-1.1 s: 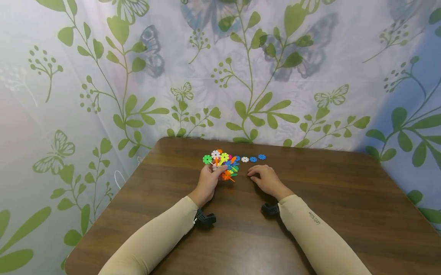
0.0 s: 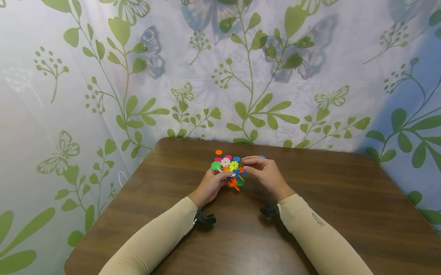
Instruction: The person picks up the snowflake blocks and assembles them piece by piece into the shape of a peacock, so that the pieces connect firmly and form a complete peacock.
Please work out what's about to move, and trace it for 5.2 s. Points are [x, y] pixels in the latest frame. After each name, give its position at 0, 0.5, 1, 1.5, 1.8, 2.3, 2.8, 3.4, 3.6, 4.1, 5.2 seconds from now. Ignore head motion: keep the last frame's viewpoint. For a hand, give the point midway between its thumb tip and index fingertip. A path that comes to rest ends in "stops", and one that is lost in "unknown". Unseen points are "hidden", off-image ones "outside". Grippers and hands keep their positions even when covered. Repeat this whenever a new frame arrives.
multicolored snowflake block assembly: [229, 172] [228, 172] [226, 176] [227, 176] [226, 177] [219, 170] [221, 170] [221, 171] [221, 170] [221, 171] [226, 175]
yellow snowflake block: hidden hidden hidden hidden hidden [230, 176] [232, 180] [235, 186] [236, 186] [245, 180] [237, 169]
left hand: [235, 168] [235, 167] [234, 167] [236, 168] [235, 168] [226, 164] [226, 167] [225, 167] [226, 166] [227, 166] [234, 169]
right hand: [247, 165] [245, 168] [240, 172] [240, 171] [240, 171] [248, 169] [236, 183] [240, 188] [240, 187] [244, 182] [242, 171]

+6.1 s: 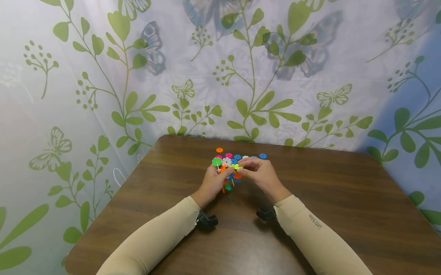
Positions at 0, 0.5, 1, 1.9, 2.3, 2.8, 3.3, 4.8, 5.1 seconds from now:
multicolored snowflake block assembly: [227, 172] [218, 169] [219, 169] [222, 170] [223, 171] [228, 173] stops
yellow snowflake block: [237, 167] [227, 159] [228, 159] [231, 160] [233, 163] hidden hidden [240, 167] [240, 168]
green snowflake block: [237, 168] [237, 168] [237, 168] [243, 168] [246, 168] [239, 167] [240, 171] [236, 163] [237, 163]
left hand: [236, 166] [224, 160] [224, 162] [226, 163] [229, 164] [235, 169] [236, 175] [230, 165] [230, 166]
right hand: [241, 168] [245, 166] [243, 174] [239, 171] [247, 168] [245, 168] [243, 171] [268, 160] [264, 161]

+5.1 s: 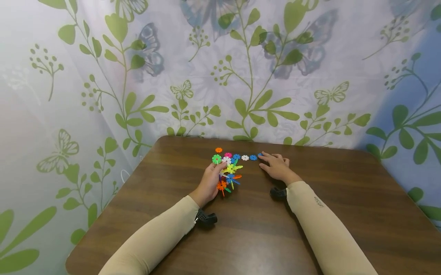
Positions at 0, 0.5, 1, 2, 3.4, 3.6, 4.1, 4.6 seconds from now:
yellow snowflake block: [239, 167] [240, 168] [240, 171] [242, 174] [242, 176] [242, 174] hidden hidden
blue snowflake block: [260, 155] [260, 164] [239, 159] [236, 168] [234, 167] [234, 165] hidden hidden
right hand: [263, 160] [260, 167] [245, 160] [242, 168] [239, 167] [240, 163] [259, 158] [257, 161]

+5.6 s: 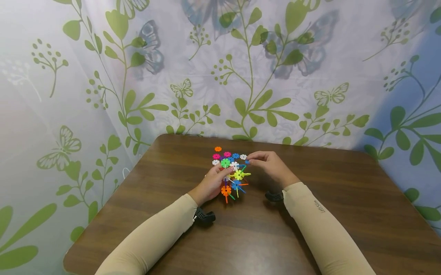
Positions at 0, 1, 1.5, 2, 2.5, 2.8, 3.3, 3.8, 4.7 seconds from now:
blue snowflake block: [247, 162] [242, 167] [241, 170] [238, 170] hidden hidden hidden hidden hidden
right hand: [251, 162] [247, 167] [246, 168] [243, 169] [251, 156] [250, 160] [245, 163] [245, 170] [249, 158]

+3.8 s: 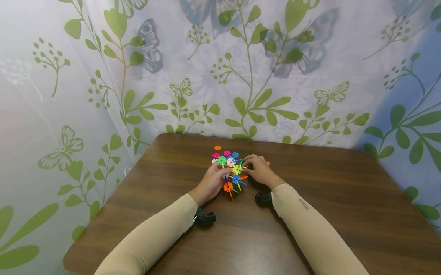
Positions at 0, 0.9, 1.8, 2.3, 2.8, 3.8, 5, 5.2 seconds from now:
multicolored snowflake block assembly: [233, 173] [232, 179] [234, 184] [234, 185] [236, 186] [227, 170] [232, 173] [232, 174]
white snowflake block: [243, 156] [246, 157] [243, 167] [242, 169] [243, 172] hidden hidden hidden
left hand: [233, 167] [236, 170] [240, 179] [240, 178] [242, 177] [229, 159] [232, 162] [234, 163]
right hand: [245, 170] [249, 157] [247, 168] [245, 170] [246, 172] [242, 161] [246, 168] [249, 170]

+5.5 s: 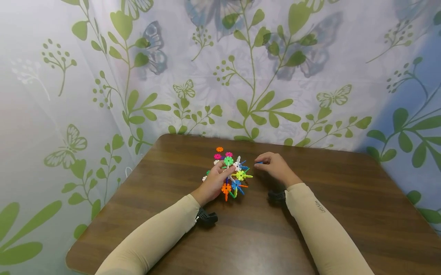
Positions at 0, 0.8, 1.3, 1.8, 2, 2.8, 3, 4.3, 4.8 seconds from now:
multicolored snowflake block assembly: [235, 178] [237, 182] [238, 183] [235, 182] [235, 182] [227, 174] [227, 174] [235, 186] [236, 189]
blue snowflake block: [259, 162] [245, 163] [242, 164] [239, 165] [239, 167] hidden hidden hidden hidden
blue snowflake block: hidden hidden hidden hidden hidden hidden hidden [247, 158] [244, 168]
left hand: [238, 166] [239, 171] [238, 167] [236, 170] [236, 171] [222, 156] [225, 158] [238, 168] [240, 176]
right hand: [258, 164] [248, 164] [245, 164] [243, 164] [243, 165] [240, 170] [240, 176] [251, 159] [249, 169]

